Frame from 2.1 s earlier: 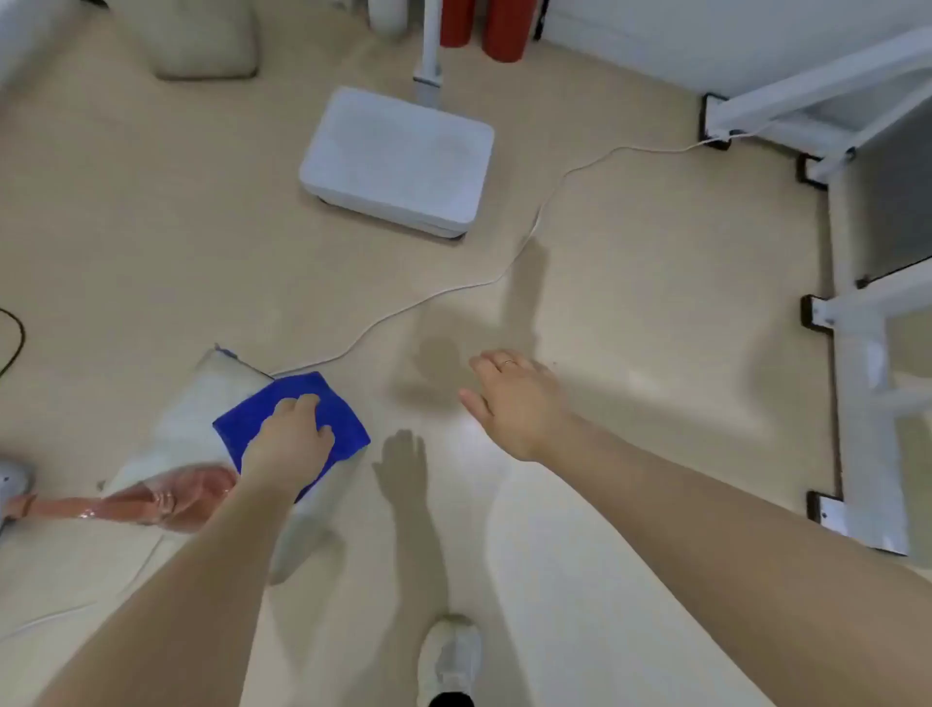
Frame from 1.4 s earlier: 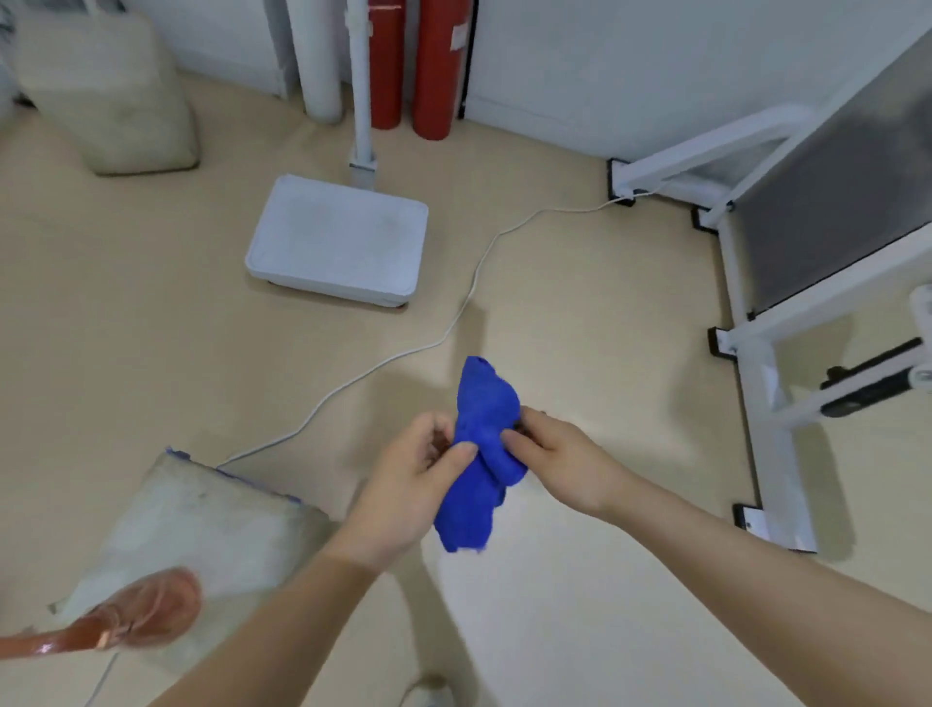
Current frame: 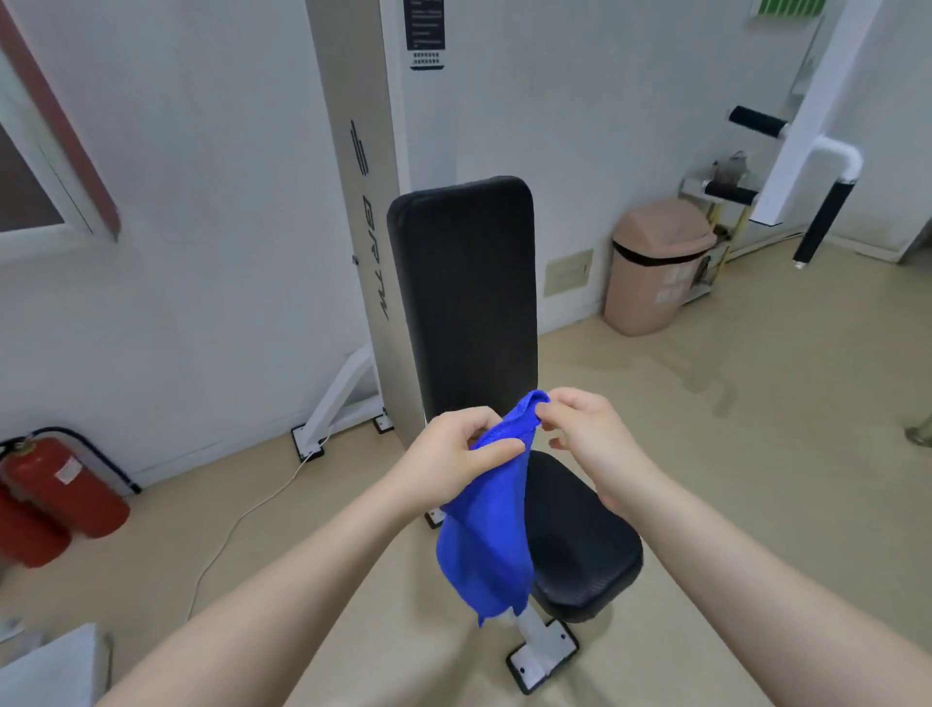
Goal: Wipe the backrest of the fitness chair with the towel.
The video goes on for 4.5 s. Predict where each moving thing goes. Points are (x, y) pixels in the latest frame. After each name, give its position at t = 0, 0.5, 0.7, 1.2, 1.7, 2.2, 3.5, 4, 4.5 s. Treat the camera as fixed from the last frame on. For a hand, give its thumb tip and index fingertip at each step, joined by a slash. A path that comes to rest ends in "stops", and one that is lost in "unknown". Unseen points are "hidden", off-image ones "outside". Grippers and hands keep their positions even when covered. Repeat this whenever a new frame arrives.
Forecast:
blue towel: (488, 518) (498, 342) (518, 326) (582, 327) (561, 245) (525, 201) (523, 178) (559, 217) (488, 185)
left hand: (519, 436)/(503, 451) (489, 309)/(486, 324) (510, 301)/(517, 310) (546, 282)/(555, 283) (434, 245)/(414, 193) (427, 262)/(406, 192) (429, 259)/(405, 189) (431, 255)/(403, 188) (429, 258)/(383, 196)
right hand: (536, 409)/(532, 428) (533, 316)/(522, 316) (530, 283)/(511, 294) (555, 303)/(543, 271) (548, 207)/(531, 185) (485, 217)/(452, 217) (482, 192)/(456, 204) (507, 181)/(478, 191) (431, 195)/(405, 208)

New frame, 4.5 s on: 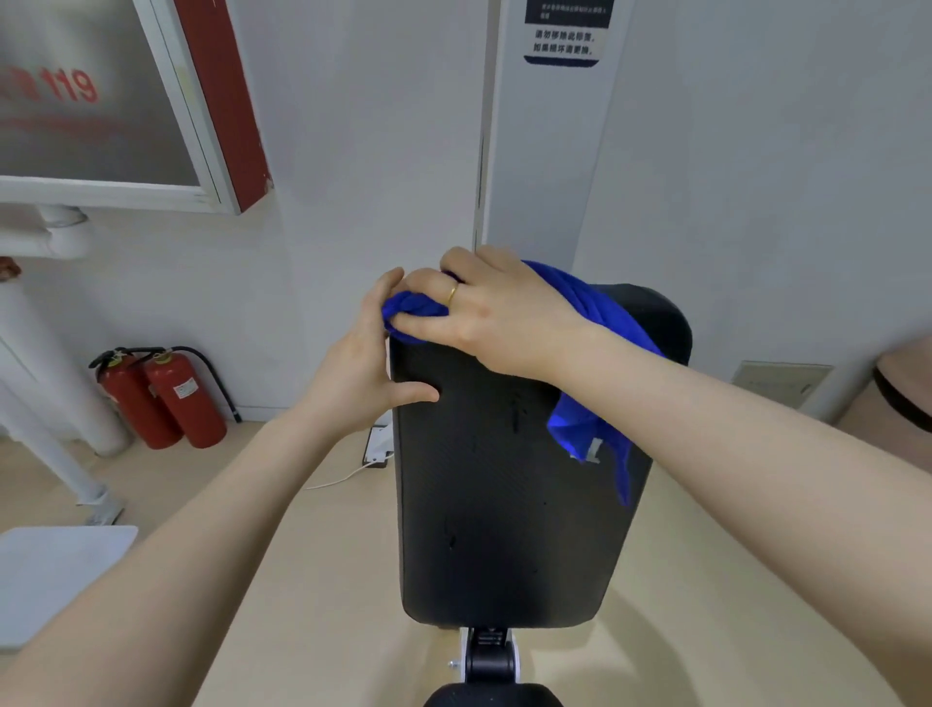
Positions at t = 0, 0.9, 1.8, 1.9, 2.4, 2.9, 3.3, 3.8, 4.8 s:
blue towel: (590, 309) (627, 301) (668, 386) (664, 374) (677, 389) (656, 492) (650, 399) (510, 419) (381, 510)
left hand: (437, 396)/(398, 273) (438, 389)/(400, 285) (438, 385)/(416, 280) (438, 385)/(416, 278) (434, 388)/(438, 284) (437, 383)/(437, 281) (438, 389)/(420, 281) (416, 380)/(361, 294) (399, 387)/(402, 302)
right hand: (462, 301)/(418, 307) (433, 274)/(420, 279) (602, 266)/(587, 284) (628, 268)/(605, 285) (626, 269)/(603, 284) (681, 358)/(654, 387) (663, 280)/(641, 295) (436, 267)/(447, 277) (412, 400)/(395, 361)

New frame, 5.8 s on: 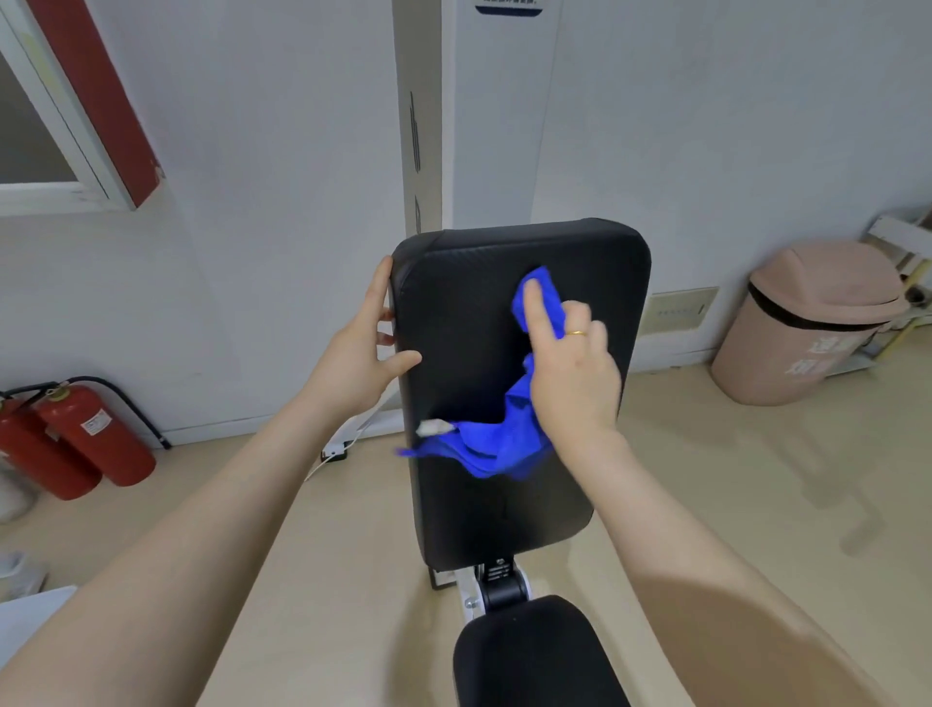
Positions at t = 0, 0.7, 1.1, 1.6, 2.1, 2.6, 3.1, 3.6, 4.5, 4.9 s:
blue towel: (521, 405) (552, 421) (613, 441) (530, 436) (544, 499) (539, 483) (557, 413) (503, 342) (426, 333) (556, 327)
left hand: (421, 349)/(389, 253) (414, 350)/(381, 258) (412, 350)/(381, 257) (518, 394)/(520, 377) (487, 422)/(516, 432) (505, 423)/(492, 413) (554, 466)/(562, 458) (393, 366)/(407, 305) (374, 363)/(388, 291) (427, 336)/(386, 260)
right hand: (552, 364)/(545, 288) (566, 351)/(574, 292) (505, 388)/(534, 314) (517, 390)/(546, 290) (555, 476)/(541, 466) (564, 455)/(562, 472) (539, 444)/(540, 383) (536, 386)/(491, 330) (411, 347)/(412, 343) (554, 332)/(543, 328)

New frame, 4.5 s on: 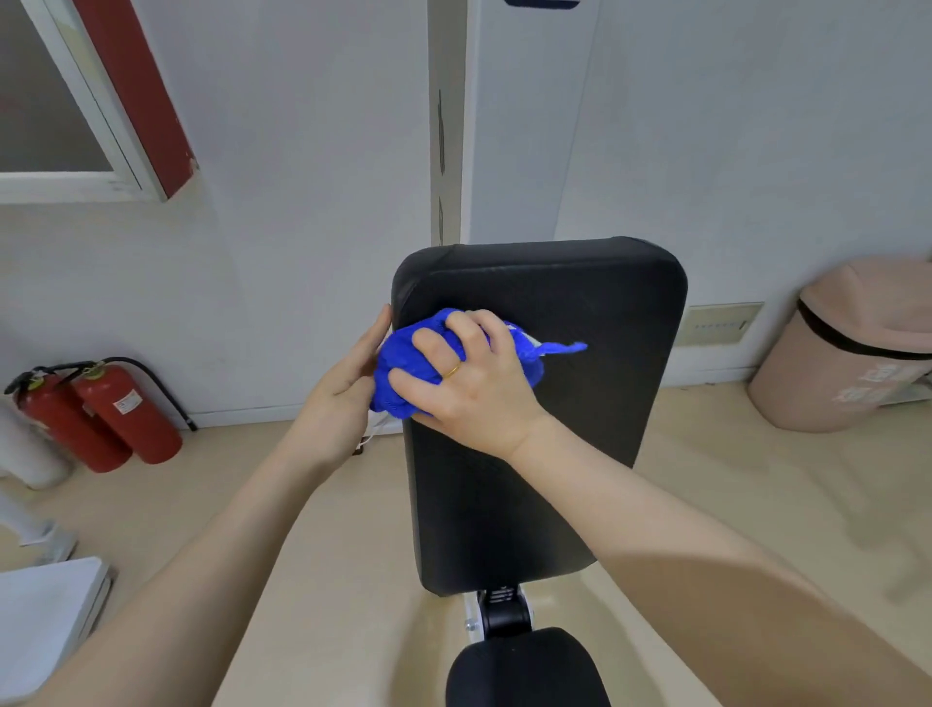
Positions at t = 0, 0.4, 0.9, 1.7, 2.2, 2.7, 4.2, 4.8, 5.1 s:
blue towel: (430, 354) (574, 355) (450, 355) (447, 390) (605, 366) (628, 307) (632, 285) (671, 302) (655, 391)
left hand: (373, 382)/(392, 307) (429, 359)/(390, 274) (398, 342)/(391, 280) (417, 346)/(393, 278) (418, 347)/(392, 280) (419, 347)/(395, 278) (523, 375)/(523, 285) (515, 383)/(512, 275) (515, 374)/(511, 272)
right hand: (412, 368)/(414, 363) (571, 359)/(558, 356) (471, 357)/(444, 365) (451, 415)/(427, 414) (593, 399)/(588, 364) (622, 320)/(622, 283) (650, 237)/(636, 244) (684, 250)/(669, 254) (647, 359)/(647, 367)

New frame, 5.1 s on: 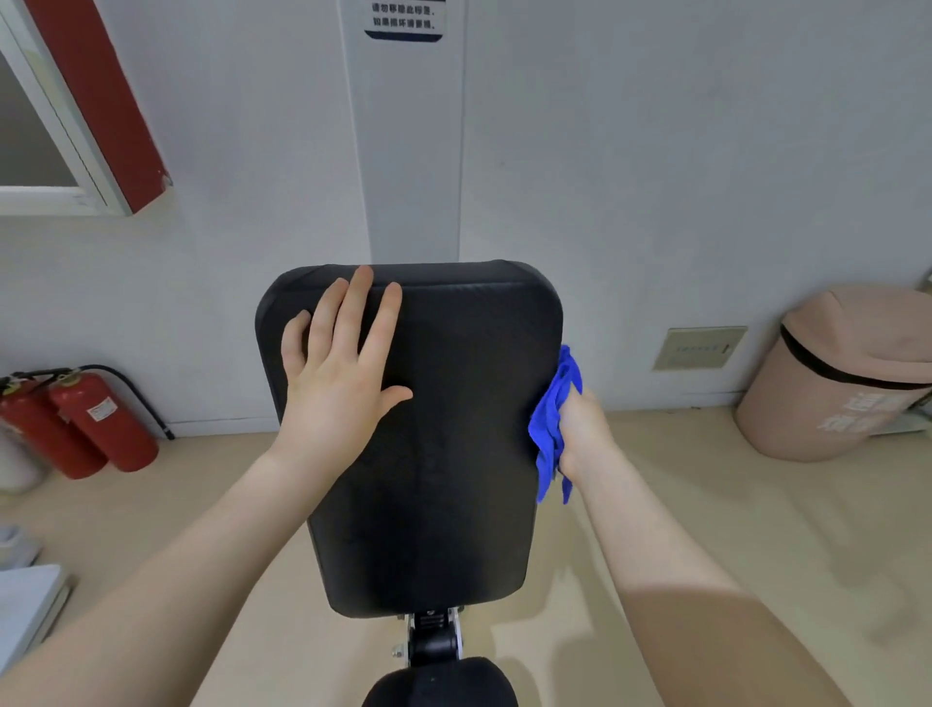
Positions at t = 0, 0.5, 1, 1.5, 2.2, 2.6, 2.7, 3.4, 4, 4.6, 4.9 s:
blue towel: (552, 415) (544, 336) (418, 417) (470, 378) (406, 355) (343, 471) (331, 411) (291, 296) (287, 292) (318, 411) (466, 356)
left hand: (397, 394)/(381, 294) (399, 394)/(381, 294) (358, 361)/(358, 283) (277, 407)/(278, 338) (235, 428)/(282, 360) (206, 425)/(230, 369) (181, 423)/(209, 380) (217, 414)/(239, 370) (294, 380)/(289, 321) (287, 393)/(288, 319) (292, 385)/(284, 317)
right hand: (548, 383)/(542, 391) (574, 300)/(561, 293) (384, 442)/(404, 399) (471, 404)/(454, 355) (414, 379)/(380, 334) (319, 520)/(311, 509) (295, 453)/(295, 448) (260, 338)/(271, 337) (282, 267)/(297, 236) (314, 433)/(291, 384) (473, 395)/(470, 341)

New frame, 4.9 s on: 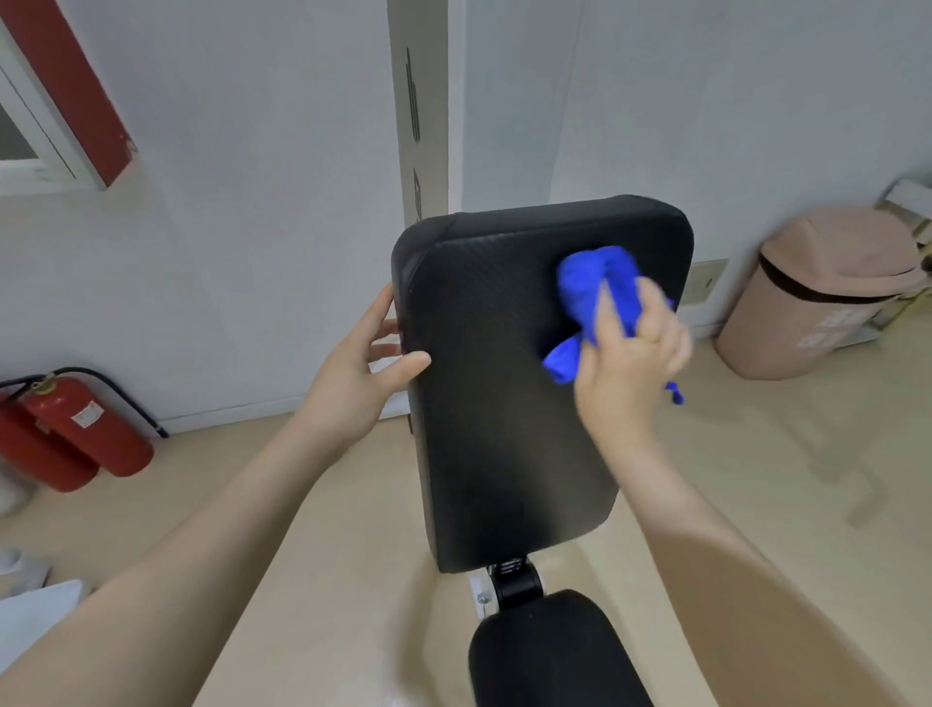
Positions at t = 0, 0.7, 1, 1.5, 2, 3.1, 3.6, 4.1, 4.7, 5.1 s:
blue towel: (594, 299) (591, 319) (497, 383) (639, 341) (473, 457) (616, 392) (508, 471) (488, 430) (637, 411) (679, 336)
left hand: (423, 347)/(401, 276) (423, 344)/(401, 275) (425, 348)/(402, 274) (437, 432)/(423, 367) (431, 435)/(422, 371) (435, 430)/(422, 367) (442, 468)/(422, 416) (442, 470)/(418, 412) (507, 434)/(532, 351) (492, 426)/(549, 350)
right hand: (603, 338)/(600, 282) (586, 359)/(602, 306) (501, 418)/(507, 359) (638, 382)/(656, 319) (485, 506)/(468, 434) (605, 419)/(625, 374) (519, 495)/(517, 445) (495, 461)/(479, 400) (660, 410)/(647, 386) (689, 324)/(680, 298)

